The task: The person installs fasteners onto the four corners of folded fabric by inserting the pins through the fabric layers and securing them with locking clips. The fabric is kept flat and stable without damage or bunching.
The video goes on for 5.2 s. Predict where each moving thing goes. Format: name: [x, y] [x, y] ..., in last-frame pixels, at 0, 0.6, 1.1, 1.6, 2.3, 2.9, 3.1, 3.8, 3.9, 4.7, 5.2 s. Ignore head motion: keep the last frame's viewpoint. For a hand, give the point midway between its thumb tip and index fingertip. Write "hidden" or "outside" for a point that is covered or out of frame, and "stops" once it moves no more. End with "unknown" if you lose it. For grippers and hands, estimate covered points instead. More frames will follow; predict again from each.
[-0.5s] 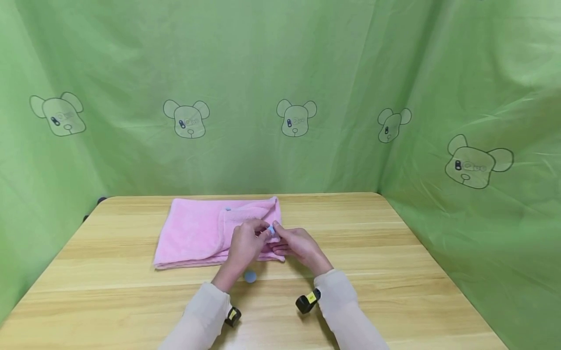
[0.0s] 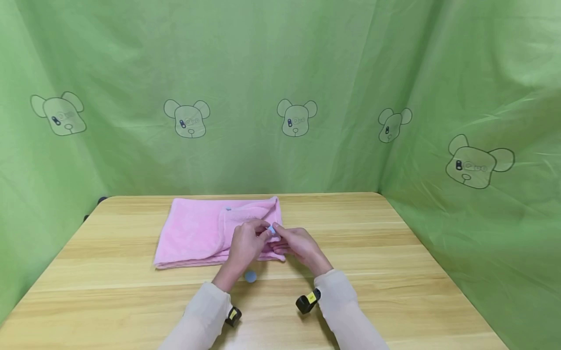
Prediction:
round blue locking clip: [271, 230] [273, 233] [268, 233] [238, 204] stops
left hand: [285, 227] [286, 233] [280, 237] [251, 208] [273, 226] [282, 254] [282, 251] [278, 240] unknown
right hand: [285, 231] [286, 232] [287, 232] [288, 234] [288, 235] [287, 236] [287, 237] [287, 235] [288, 235] [293, 234] [310, 234]

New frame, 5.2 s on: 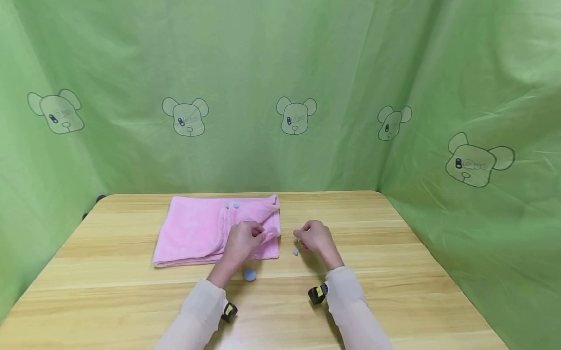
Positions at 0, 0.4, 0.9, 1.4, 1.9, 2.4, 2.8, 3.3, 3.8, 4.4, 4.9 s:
small blue fastener pin: [296, 243] [296, 242] [294, 240] [292, 238] [290, 237] [290, 237] [288, 236] [279, 234] hidden hidden hidden
right hand: [310, 233] [309, 240] [310, 243] [306, 234] [306, 233] [303, 235] [301, 232] [293, 233] [285, 240] stops

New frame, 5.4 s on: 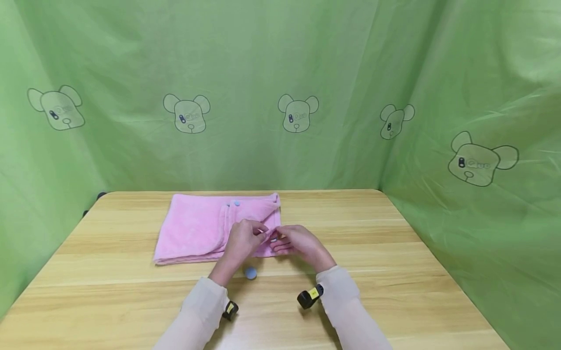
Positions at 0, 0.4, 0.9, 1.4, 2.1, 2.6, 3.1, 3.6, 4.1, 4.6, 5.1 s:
round blue locking clip: [251, 272] [251, 272] [251, 272] [251, 272] [251, 272] [251, 272] [254, 277] [257, 263] [261, 250] [264, 237] [264, 227]
left hand: [281, 233] [282, 236] [281, 237] [282, 237] [279, 238] [270, 263] [272, 270] [272, 262] [274, 255] [283, 238] [283, 226]

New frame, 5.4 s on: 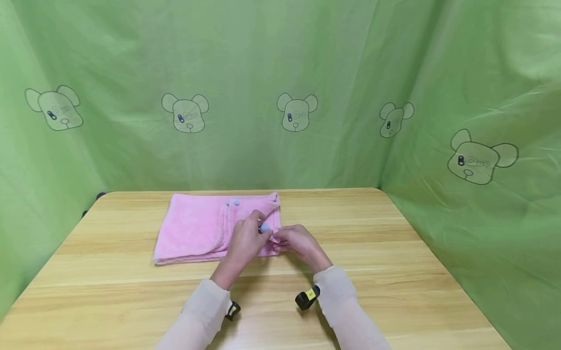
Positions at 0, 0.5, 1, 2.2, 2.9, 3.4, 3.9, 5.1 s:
round blue locking clip: [265, 228] [263, 227] [263, 226] [269, 229] [271, 227] [270, 230] [271, 232] [257, 215]
left hand: [282, 225] [279, 225] [281, 222] [284, 226] [282, 225] [283, 226] [284, 229] [269, 219]

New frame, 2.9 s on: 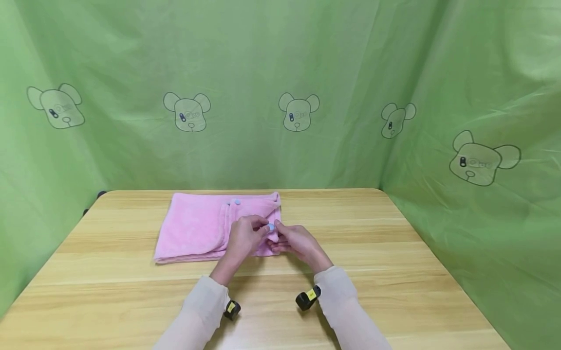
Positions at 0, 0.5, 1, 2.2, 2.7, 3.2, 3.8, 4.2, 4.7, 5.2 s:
round blue locking clip: [272, 227] [271, 230] [272, 232] [258, 214] [243, 207] stops
left hand: [284, 225] [284, 226] [286, 229] [270, 219] [254, 202] [282, 239] [274, 251] [274, 247] [272, 240] [282, 238]

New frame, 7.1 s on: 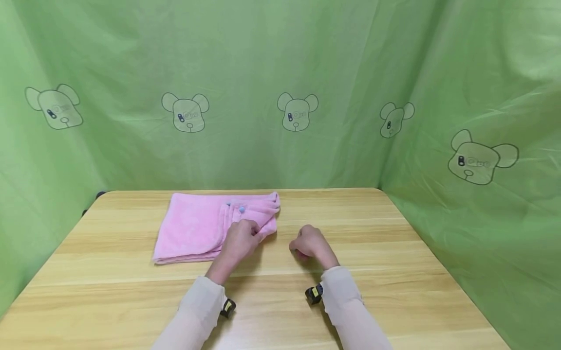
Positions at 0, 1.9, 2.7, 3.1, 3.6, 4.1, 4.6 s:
right hand: [308, 248] [283, 240] stops

